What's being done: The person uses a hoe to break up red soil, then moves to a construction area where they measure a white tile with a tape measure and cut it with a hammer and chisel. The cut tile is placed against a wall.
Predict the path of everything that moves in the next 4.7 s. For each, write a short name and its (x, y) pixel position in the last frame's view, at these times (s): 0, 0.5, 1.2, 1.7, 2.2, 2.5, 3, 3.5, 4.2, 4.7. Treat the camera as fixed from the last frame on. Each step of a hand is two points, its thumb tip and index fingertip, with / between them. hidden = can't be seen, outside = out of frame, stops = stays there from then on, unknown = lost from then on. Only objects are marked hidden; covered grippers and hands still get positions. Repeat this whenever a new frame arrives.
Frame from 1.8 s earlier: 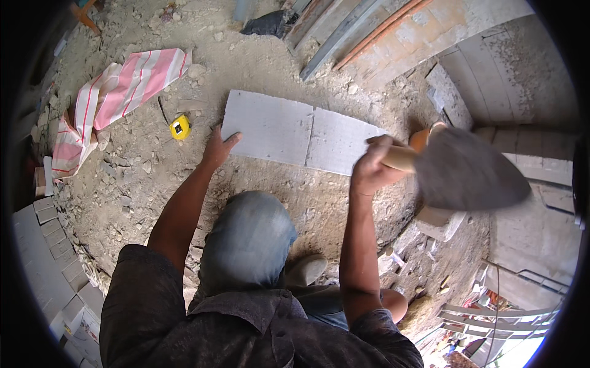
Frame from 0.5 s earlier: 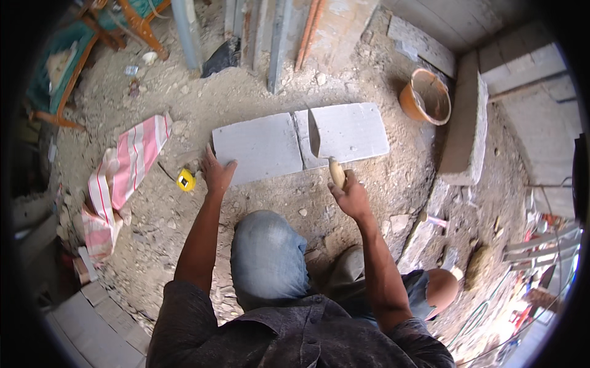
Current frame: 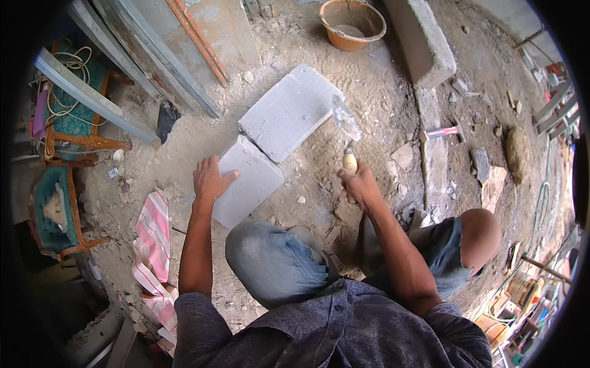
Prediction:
steel trowel with wooden handle: (348, 131) (283, 151) (232, 148) (253, 185) (247, 188) (244, 163) (251, 188) (253, 165) (256, 182) (272, 172)
smaller white concrete block piece: (243, 182) (238, 203) (241, 203) (239, 206) (236, 207) (241, 205) (244, 209) (244, 209) (241, 209) (250, 211)
left hand: (237, 178)/(218, 161) (239, 225)/(209, 201) (244, 219)/(217, 202) (244, 219)/(217, 201) (240, 226)/(212, 207) (243, 224)/(216, 204) (246, 223)/(219, 201) (245, 228)/(218, 207) (245, 221)/(216, 200) (250, 227)/(221, 206)
right hand: (340, 170)/(345, 171) (302, 200)/(309, 177) (264, 206)/(269, 188) (267, 214)/(270, 195) (266, 217)/(267, 194) (271, 211)/(275, 189) (278, 212)/(281, 195) (278, 214)/(281, 197) (282, 210)/(286, 193) (294, 206)/(297, 192)

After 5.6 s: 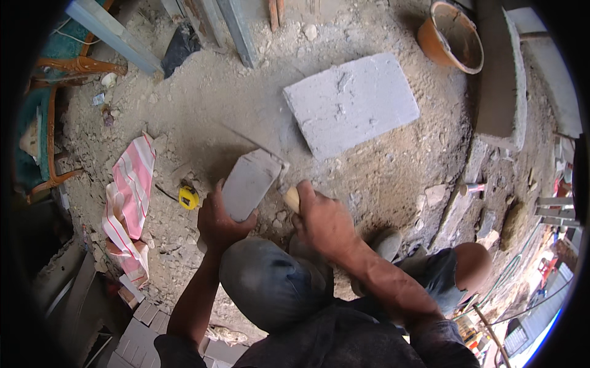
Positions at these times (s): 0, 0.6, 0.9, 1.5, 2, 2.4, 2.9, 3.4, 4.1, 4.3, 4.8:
steel trowel with wooden handle: (269, 155) (271, 160) (274, 159) (285, 163) (282, 157) (282, 152) (270, 172) (278, 160) (283, 155) (294, 167) (244, 170)
left hand: (251, 215)/(224, 184) (249, 217)/(221, 186) (253, 212)/(224, 180) (252, 219)/(224, 186) (252, 213)/(223, 181) (251, 209)/(224, 178) (250, 208)/(221, 178) (253, 201)/(224, 169) (246, 203)/(218, 172) (248, 211)/(220, 178) (243, 214)/(212, 181)
right hand: (298, 215)/(305, 198) (297, 207)/(303, 190) (305, 208)/(310, 197) (308, 214)/(314, 200) (306, 201)/(310, 189) (310, 196)/(314, 181) (295, 234)/(303, 213) (295, 215)/(303, 195) (305, 199)/(306, 182) (308, 202)/(309, 187) (300, 207)/(303, 193)

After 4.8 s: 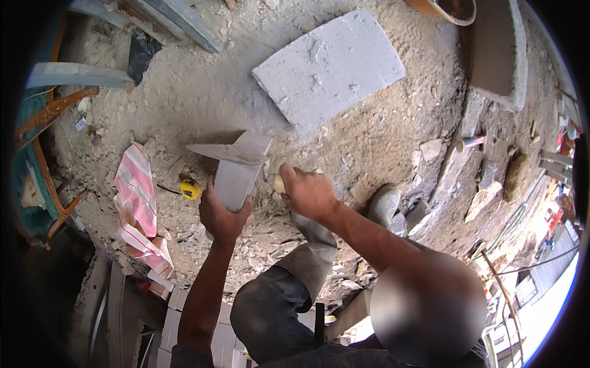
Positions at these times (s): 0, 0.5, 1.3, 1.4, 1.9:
steel trowel with wooden handle: (238, 155) (317, 184) (500, 331) hidden hidden
smaller white concrete block piece: (239, 173) (233, 220) (213, 322) (196, 312) hidden
left hand: (245, 197)/(210, 176) (241, 240)/(200, 214) (220, 337)/(173, 310) (214, 327)/(170, 294) unknown
right hand: (298, 180)/(298, 165) (315, 222)/(323, 212) (534, 317)/(533, 290) unknown

